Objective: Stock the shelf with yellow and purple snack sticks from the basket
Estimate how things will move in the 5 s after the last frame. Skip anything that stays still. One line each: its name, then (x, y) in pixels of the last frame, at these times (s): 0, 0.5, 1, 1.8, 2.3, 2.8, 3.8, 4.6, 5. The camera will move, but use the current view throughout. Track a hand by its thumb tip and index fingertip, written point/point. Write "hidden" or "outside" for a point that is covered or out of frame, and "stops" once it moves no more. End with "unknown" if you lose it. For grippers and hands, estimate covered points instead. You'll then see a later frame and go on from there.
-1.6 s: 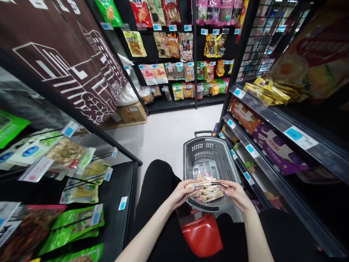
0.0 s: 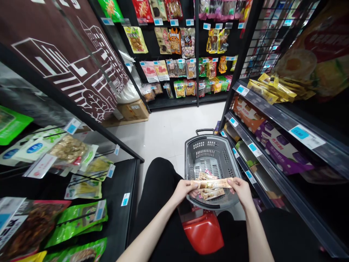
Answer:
yellow snack stick: hidden hidden hidden hidden hidden hidden (273, 88) (243, 95) (199, 189)
left hand: (199, 184)/(198, 190) (202, 191)/(206, 194) (203, 191)/(207, 198) (205, 198)/(201, 196) (201, 186)/(206, 192) (205, 200)/(203, 195) unknown
right hand: (228, 180)/(228, 183) (216, 179)/(215, 178) (223, 176)/(223, 177) (214, 179)/(214, 178) (230, 175)/(228, 176) (207, 182)/(208, 180) (289, 94)/(295, 90) (262, 117)/(255, 108) (221, 194)/(217, 190)

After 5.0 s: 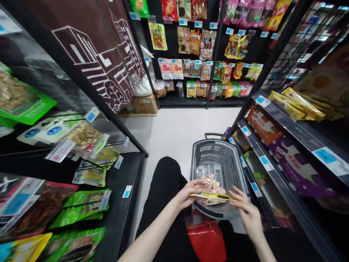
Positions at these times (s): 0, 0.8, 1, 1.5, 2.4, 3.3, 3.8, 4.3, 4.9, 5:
yellow snack stick: (212, 196) (219, 195) (219, 196) (208, 215) (226, 192) hidden hidden hidden hidden hidden
yellow snack stick: hidden hidden hidden hidden hidden hidden (289, 100) (291, 104) (217, 190) (218, 192)
left hand: (201, 189)/(204, 182) (211, 197)/(211, 191) (211, 196)/(210, 192) (218, 215)/(217, 212) (207, 186)/(210, 187) (205, 190)/(200, 195) unknown
right hand: (235, 205)/(231, 200) (231, 198)/(233, 197) (233, 197)/(237, 197) (222, 204)/(225, 200) (247, 201)/(241, 194) (263, 167)/(258, 168) (295, 112)/(297, 113) (314, 125)/(314, 123) (235, 197)/(235, 189) (234, 197)/(234, 190)

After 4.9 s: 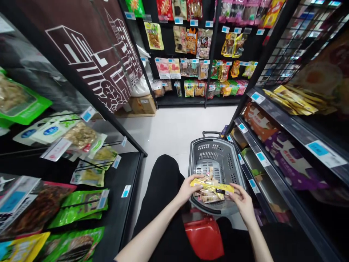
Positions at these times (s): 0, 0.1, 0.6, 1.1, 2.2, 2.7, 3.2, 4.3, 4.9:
yellow snack stick: (213, 186) (214, 188) (217, 190) (220, 190) hidden hidden hidden hidden hidden
yellow snack stick: hidden hidden hidden hidden hidden (291, 98) (280, 106) (215, 198) (221, 200)
left hand: (204, 187)/(203, 180) (205, 188)/(204, 183) (204, 185)/(205, 182) (206, 193)/(208, 185) (203, 193)/(202, 195) unknown
right hand: (231, 193)/(231, 185) (229, 193)/(230, 186) (230, 189)/(230, 186) (240, 191)/(236, 190) (241, 181)/(241, 186) (304, 109)/(307, 106) (310, 121)/(307, 120) (227, 192)/(229, 190) (235, 192)/(237, 191)

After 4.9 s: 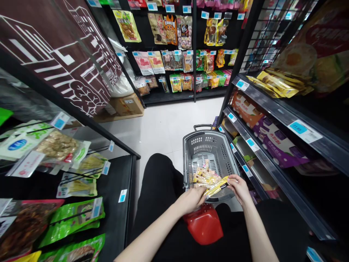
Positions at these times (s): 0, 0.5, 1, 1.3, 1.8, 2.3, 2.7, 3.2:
yellow snack stick: (214, 189) (214, 189) (211, 187) (204, 188) (211, 185) (211, 182) (212, 182) (203, 197)
left hand: (206, 196)/(210, 190) (206, 193)/(210, 186) (208, 197)/(210, 186) (205, 188)/(206, 192) (198, 176)/(195, 185) (193, 171)/(201, 185) (202, 187)/(203, 183) (209, 200)/(209, 203)
right hand: (227, 179)/(230, 178) (228, 178)/(229, 177) (224, 178)/(225, 179) (205, 194)/(202, 185) (221, 189)/(222, 193) (225, 181)/(226, 184) (227, 180)/(225, 174) (209, 188)/(210, 180)

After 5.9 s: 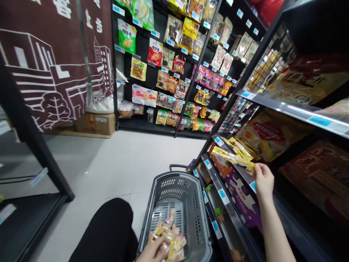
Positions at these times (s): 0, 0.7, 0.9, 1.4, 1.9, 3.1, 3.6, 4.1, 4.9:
yellow snack stick: (234, 158) outside outside (188, 248) (172, 261) hidden hidden hidden hidden
yellow snack stick: hidden hidden hidden hidden hidden hidden (232, 146) (234, 155) (183, 253)
right hand: (254, 165)/(252, 166) (196, 245)/(195, 243) (195, 245)/(196, 245) (201, 241)/(197, 244) outside (206, 222)/(204, 221) (235, 155)/(232, 153) (249, 164)/(249, 162) (197, 242)/(195, 243)

